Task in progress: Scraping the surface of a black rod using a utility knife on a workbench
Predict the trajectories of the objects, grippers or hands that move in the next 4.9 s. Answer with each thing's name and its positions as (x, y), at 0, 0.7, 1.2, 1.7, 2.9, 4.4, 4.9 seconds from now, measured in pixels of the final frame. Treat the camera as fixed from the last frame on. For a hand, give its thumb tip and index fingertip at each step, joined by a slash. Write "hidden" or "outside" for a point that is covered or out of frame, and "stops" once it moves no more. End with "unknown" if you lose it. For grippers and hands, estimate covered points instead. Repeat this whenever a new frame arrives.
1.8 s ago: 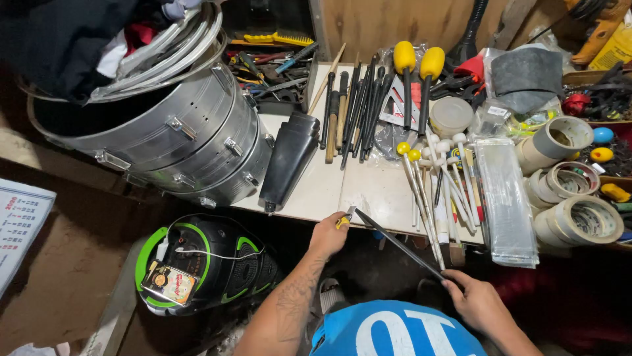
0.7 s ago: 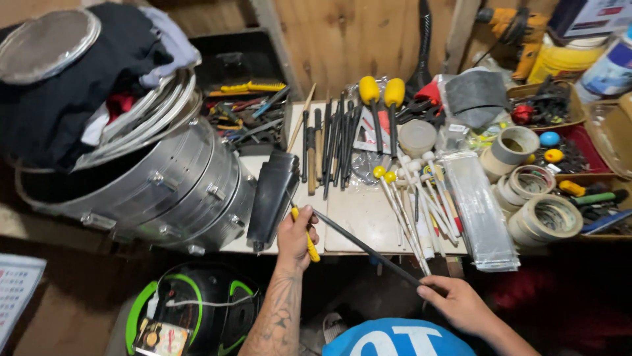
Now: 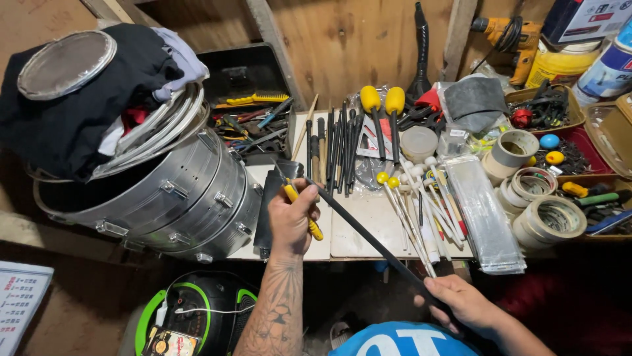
black tapered rod: (378, 246) (384, 256) (385, 250) (387, 255) (395, 281) (383, 255) (421, 231)
yellow utility knife: (299, 205) (301, 210) (305, 217) (312, 229) (338, 258) (288, 252) (290, 251)
left hand: (314, 188)/(307, 187) (319, 195)/(311, 196) (326, 207)/(324, 196) (338, 228)/(337, 213) (369, 268)/(369, 257) (296, 232)/(288, 238) (304, 234)/(304, 232)
right hand: (426, 280)/(418, 306) (440, 290)/(432, 311) (439, 302)/(434, 298) (436, 302)/(436, 293) (414, 307)/(410, 299) (466, 286)/(459, 263) (541, 232)/(536, 227)

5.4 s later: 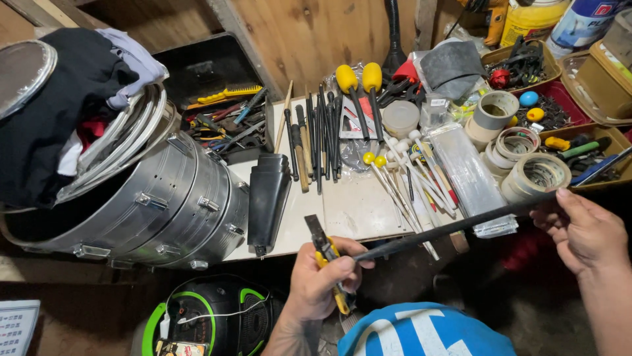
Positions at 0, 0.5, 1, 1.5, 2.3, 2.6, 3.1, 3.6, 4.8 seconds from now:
black tapered rod: (454, 226) (461, 232) (466, 231) (465, 230) (426, 240) (424, 250) (416, 249) (412, 247) (407, 249)
yellow utility knife: (329, 263) (339, 266) (340, 267) (339, 263) (312, 224) (326, 261) (312, 277) (317, 279) (335, 263)
left hand: (351, 262)/(363, 251) (366, 266)/(380, 258) (366, 267)/(377, 258) (365, 263)/(375, 254) (322, 227)/(319, 224) (324, 270)/(317, 236) (324, 268)/(323, 242) (333, 270)/(331, 256) (345, 266)/(337, 258)
right hand: (557, 192)/(547, 193) (559, 196)/(551, 198) (562, 194)/(552, 196) (565, 196)/(554, 197) (482, 260)/(480, 265) (476, 273)/(475, 275) (465, 274)/(461, 268) (460, 270)/(456, 263) (454, 274)/(449, 259)

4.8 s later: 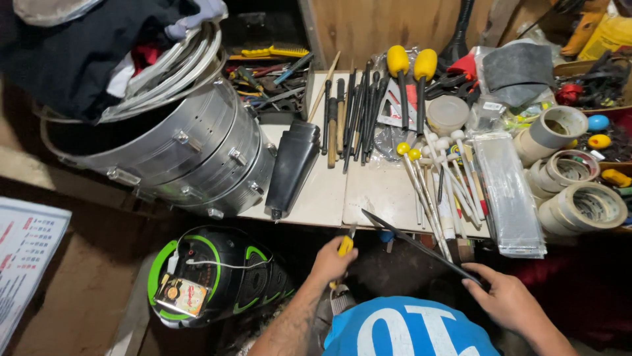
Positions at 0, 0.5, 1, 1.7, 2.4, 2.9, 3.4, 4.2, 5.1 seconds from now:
black tapered rod: (423, 248) (438, 259) (427, 221) (420, 218) (433, 236) (435, 230) (428, 236) (421, 262) (397, 217)
yellow utility knife: (346, 245) (341, 247) (317, 279) (312, 282) (310, 285) (295, 282) (304, 286) (299, 286) (293, 300)
left hand: (356, 250)/(349, 240) (348, 257)/(340, 250) (323, 289)/(315, 278) (317, 293)/(310, 284) (314, 296)/(307, 286) (299, 292)/(293, 283) (306, 297)/(301, 286) (301, 297)/(296, 287) (296, 313)/(290, 303)
right hand: (467, 283)/(464, 268) (456, 287)/(456, 270) (454, 273)/(456, 260) (447, 267)/(449, 256) (451, 295)/(457, 282) (446, 284)/(452, 275) (447, 295)/(453, 285) (441, 297)/(441, 284) (431, 260)/(430, 244)

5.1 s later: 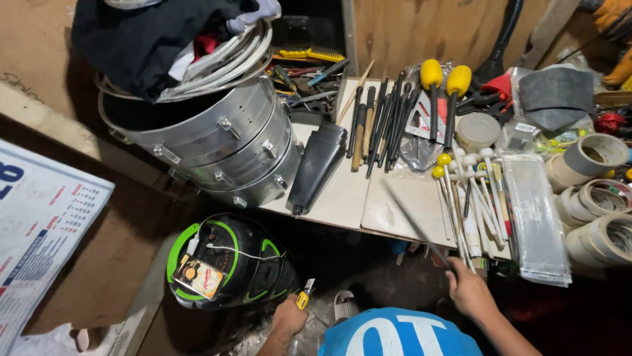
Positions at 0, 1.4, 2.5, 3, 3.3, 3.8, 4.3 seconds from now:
black tapered rod: (417, 227) (435, 252) (443, 261) (444, 263) (441, 263) (431, 257) (431, 259)
yellow utility knife: (303, 298) (336, 271) (379, 236) (372, 233) (372, 235) (391, 248) (393, 247)
left hand: (306, 311)/(300, 301) (343, 277)/(333, 264) (381, 245)/(381, 230) (372, 241)/(372, 228) (372, 244)/(372, 231) (390, 263)/(395, 247) (390, 259)/(394, 246)
right hand: (448, 274)/(448, 259) (477, 297)/(475, 286) (493, 308)/(488, 294) (495, 309)/(489, 296) (489, 307)/(483, 294) (479, 303)/(474, 288) (475, 302)/(471, 287)

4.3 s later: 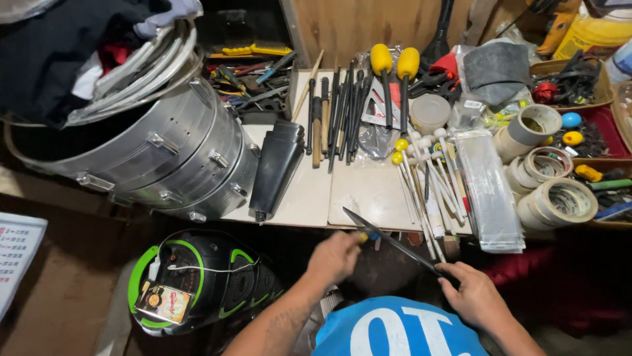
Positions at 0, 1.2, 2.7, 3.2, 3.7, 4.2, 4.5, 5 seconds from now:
yellow utility knife: (359, 237) (363, 239) (356, 238) (359, 237) (343, 226) (369, 239) (369, 241) (353, 231)
left hand: (358, 250)/(361, 236) (358, 255)/(367, 241) (353, 250)/(357, 237) (356, 246)/(359, 233) (342, 236)/(342, 222) (364, 255)/(371, 242) (364, 256)/(369, 239) (349, 242)/(355, 229)

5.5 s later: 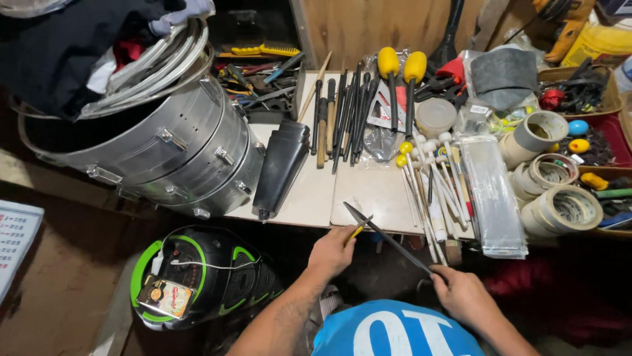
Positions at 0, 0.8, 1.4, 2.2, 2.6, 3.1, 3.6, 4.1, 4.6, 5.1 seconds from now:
black tapered rod: (391, 241) (403, 231) (395, 231) (395, 234) (400, 230) (398, 232) (397, 232) (395, 246) (393, 242) (389, 244)
yellow utility knife: (357, 230) (370, 229) (370, 231) (341, 228) (371, 236) (338, 223) (363, 237) (337, 228) (350, 232) (358, 240)
left hand: (354, 241)/(356, 227) (368, 242)/(369, 223) (365, 240)/(369, 228) (340, 236)/(343, 222) (367, 247)/(371, 231) (336, 232)/(339, 222) (358, 246)/(363, 232) (337, 236)/(339, 226) (347, 240)/(345, 243) (355, 248)/(358, 238)
right hand: (433, 277)/(431, 270) (448, 267)/(449, 253) (439, 264)/(441, 250) (444, 268)/(441, 253) (449, 269)/(444, 250) (448, 269)/(441, 248) (449, 270)/(442, 252) (438, 283)/(436, 269) (435, 278)/(433, 265) (432, 279)/(430, 266)

